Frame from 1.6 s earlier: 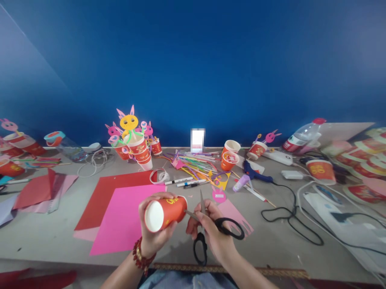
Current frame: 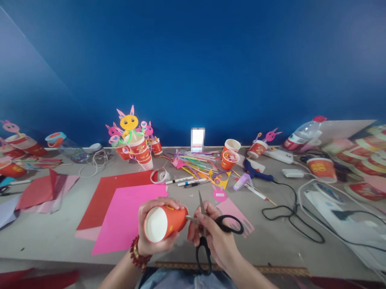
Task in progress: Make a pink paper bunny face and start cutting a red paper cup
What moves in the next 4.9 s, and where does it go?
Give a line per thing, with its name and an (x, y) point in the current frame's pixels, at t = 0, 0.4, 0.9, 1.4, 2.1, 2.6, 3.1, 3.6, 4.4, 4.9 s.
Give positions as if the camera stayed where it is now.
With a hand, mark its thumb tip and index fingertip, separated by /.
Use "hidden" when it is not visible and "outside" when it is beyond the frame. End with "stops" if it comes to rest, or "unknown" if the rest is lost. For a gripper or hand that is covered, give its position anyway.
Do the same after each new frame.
red paper cup: (166, 222) (166, 215) (166, 213) (170, 210) (175, 203) (176, 203) (172, 201) (172, 205) (174, 214) (174, 213)
black-handled scissors: (207, 226) (208, 228) (222, 226) (222, 235) (212, 214) (211, 211) (215, 213) (217, 232) (208, 228) (213, 232)
left hand: (180, 233)/(162, 206) (175, 226)/(164, 199) (170, 219)/(165, 196) (169, 204)/(178, 195) (171, 193)/(183, 190) (172, 194)/(183, 191) (170, 191)/(180, 190) (174, 194)/(182, 198) (182, 207)/(184, 194) (183, 210)/(184, 195)
right hand: (198, 210)/(200, 219) (195, 213)/(199, 221) (204, 211)/(206, 217) (201, 236)/(198, 230) (197, 207)/(196, 203) (199, 202)/(200, 204) (203, 201)/(201, 210) (202, 224)/(199, 233) (199, 228)/(215, 244) (197, 233)/(204, 246)

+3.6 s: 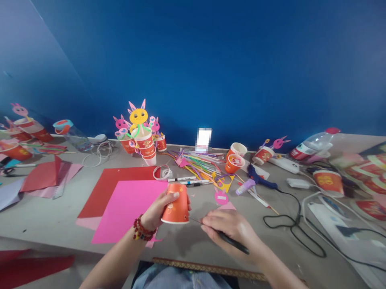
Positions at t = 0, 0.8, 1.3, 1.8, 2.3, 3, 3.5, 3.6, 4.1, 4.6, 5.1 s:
red paper cup: (176, 203) (178, 212) (178, 212) (179, 211) (180, 211) (177, 200) (183, 204) (185, 205) (184, 207) (190, 197) (196, 189)
black-handled scissors: (222, 235) (213, 230) (216, 234) (208, 243) (213, 232) (225, 225) (205, 224) (207, 225) (213, 228) (213, 228) (213, 224)
left hand: (179, 193)/(186, 197) (187, 207)/(189, 193) (188, 209)/(188, 194) (189, 207)/(189, 195) (190, 209)/(189, 193) (171, 188)/(181, 187) (176, 195)/(184, 190) (177, 197)/(185, 190) (175, 199)/(184, 188) (181, 205)/(181, 195) (182, 209)/(190, 209)
right hand: (206, 226)/(203, 235) (203, 229)/(219, 247) (200, 234)/(206, 247) (206, 240)/(208, 242) (201, 230)/(204, 243) (213, 212)/(212, 218) (199, 211)/(195, 207) (201, 212)/(197, 206) (204, 216)/(196, 207) (205, 210)/(200, 203) (207, 205)/(203, 197)

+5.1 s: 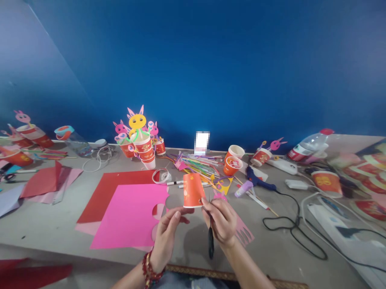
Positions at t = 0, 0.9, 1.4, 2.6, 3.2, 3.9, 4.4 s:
left hand: (181, 212)/(188, 212) (179, 204)/(184, 203) (188, 211)/(188, 199) (186, 207)/(188, 206) (186, 207)/(187, 206) (186, 208)/(185, 208) (186, 208)/(184, 208)
right hand: (205, 207)/(200, 199) (199, 214)/(204, 228) (197, 210)/(203, 225) (192, 204)/(191, 222) (192, 205)/(193, 221) (192, 205)/(189, 224) (189, 207)/(191, 224)

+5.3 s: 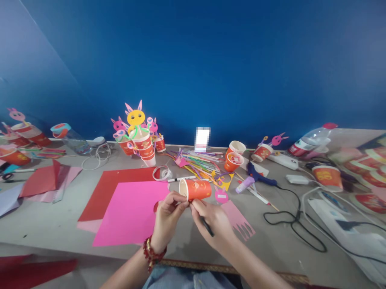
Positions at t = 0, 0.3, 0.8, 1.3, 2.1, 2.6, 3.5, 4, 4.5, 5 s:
red paper cup: (195, 189) (190, 187) (201, 199) (203, 201) (204, 198) (202, 200) (193, 199) (193, 199) (188, 195) (183, 194)
black-handled scissors: (203, 221) (217, 225) (227, 213) (229, 216) (230, 220) (225, 226) (253, 224) (247, 226) (214, 224) (219, 239)
left hand: (187, 201)/(186, 201) (181, 195)/(180, 195) (183, 200)/(183, 201) (193, 212)/(195, 211) (189, 204)/(188, 205) (187, 207)/(185, 207) (180, 213)/(194, 212) (178, 195)/(180, 196) (182, 192)/(181, 183) (180, 186)/(184, 183)
right hand: (195, 206)/(195, 214) (202, 212)/(203, 228) (218, 199)/(212, 189) (217, 199)/(209, 196) (215, 207)/(216, 190) (216, 213)/(208, 194) (235, 206)/(231, 200) (236, 206)/(225, 207) (196, 213)/(199, 199) (203, 216)/(200, 206)

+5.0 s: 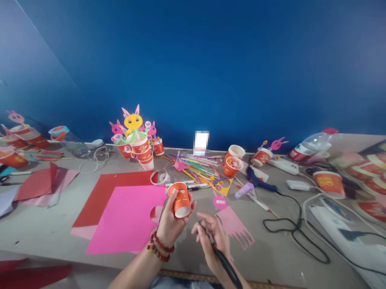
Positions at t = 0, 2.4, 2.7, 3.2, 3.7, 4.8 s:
black-handled scissors: (216, 250) (202, 242) (202, 242) (197, 232) stops
right hand: (200, 224)/(198, 214) (192, 223)/(191, 227) (192, 223)/(190, 225) (189, 225)/(192, 224) (192, 222)/(196, 237) (192, 222)/(195, 236)

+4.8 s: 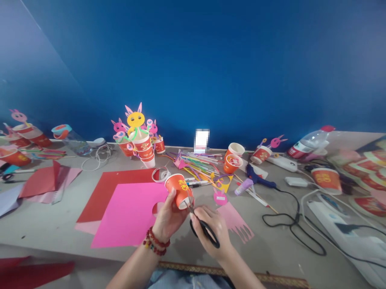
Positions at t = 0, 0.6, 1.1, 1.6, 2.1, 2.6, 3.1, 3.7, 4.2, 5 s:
left hand: (177, 188)/(185, 186) (177, 191)/(185, 184) (179, 191)/(189, 191) (170, 190)/(182, 182) (178, 190)/(187, 188) (176, 189)/(185, 184) (179, 188)/(188, 190) stops
right hand: (194, 215)/(197, 229) (196, 211)/(197, 225) (196, 212)/(193, 224) (194, 213)/(196, 226) (195, 212)/(197, 227) (195, 213)/(195, 227) (195, 211)/(195, 224) (194, 214)/(196, 226) (195, 215)/(194, 226) (192, 214)/(191, 224)

